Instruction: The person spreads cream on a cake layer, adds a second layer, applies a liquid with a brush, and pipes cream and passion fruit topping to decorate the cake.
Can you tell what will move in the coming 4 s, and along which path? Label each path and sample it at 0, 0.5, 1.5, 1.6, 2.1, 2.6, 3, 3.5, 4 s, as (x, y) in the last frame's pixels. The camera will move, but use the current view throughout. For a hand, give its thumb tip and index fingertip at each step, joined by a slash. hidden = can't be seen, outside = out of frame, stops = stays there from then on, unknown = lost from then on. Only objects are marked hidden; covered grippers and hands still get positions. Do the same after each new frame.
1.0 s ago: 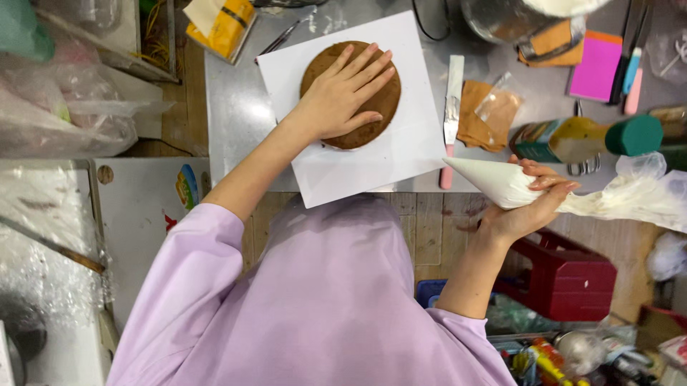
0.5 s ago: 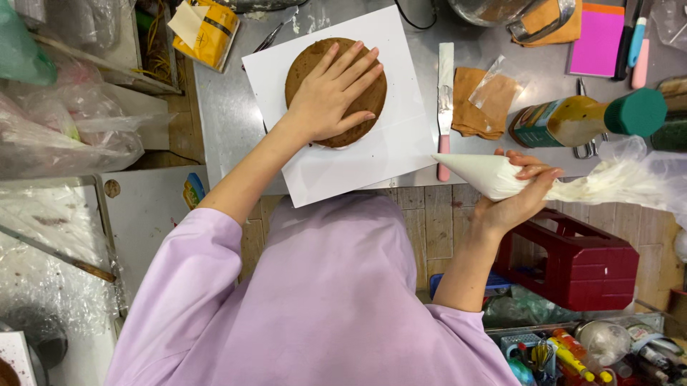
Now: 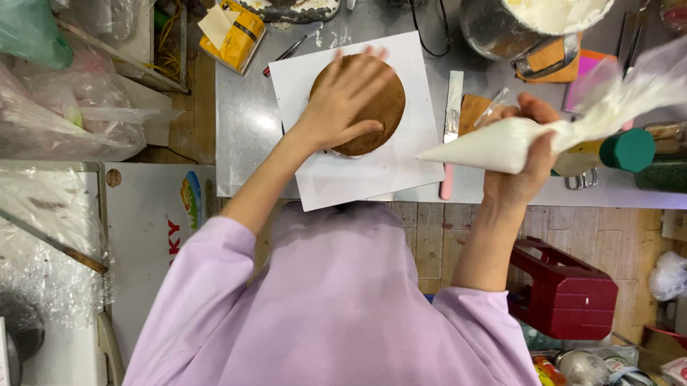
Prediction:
piping bag of white cream: (521, 144) (430, 53) (461, 40) (447, 63) (437, 89) (448, 102) (472, 101) (505, 92) (500, 137)
round brown cake on white square board: (356, 108) (356, 108) (356, 108) (356, 108) (356, 108) (356, 108) (356, 108) (356, 108) (388, 86)
left hand: (379, 122)/(383, 67) (315, 150)/(285, 123) (308, 161)/(285, 139) (308, 160)/(286, 139) (307, 158)/(289, 137) (307, 159)/(290, 139) (310, 160)/(294, 139) (310, 152)/(301, 137) (320, 147)/(318, 144)
right hand: (547, 137)/(532, 109) (448, 27)/(422, 45) (496, 14)/(465, 46) (477, 42)/(450, 71) (482, 52)/(457, 77) (494, 73)/(472, 88) (506, 76)/(487, 87) (539, 75)/(513, 88) (505, 126)/(536, 122)

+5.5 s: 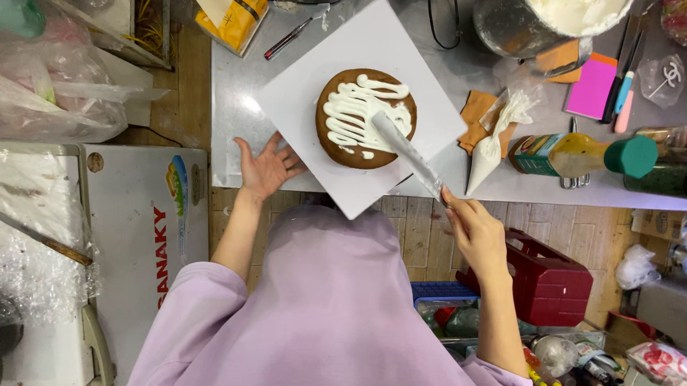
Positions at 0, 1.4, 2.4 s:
round brown cake on white square board: (365, 118) (360, 101) (376, 102)
left hand: (236, 139)/(291, 130) (258, 152)/(316, 159) (276, 148)/(322, 153)
right hand: (449, 210)/(447, 193) (435, 203)/(431, 185) (446, 199)/(446, 181)

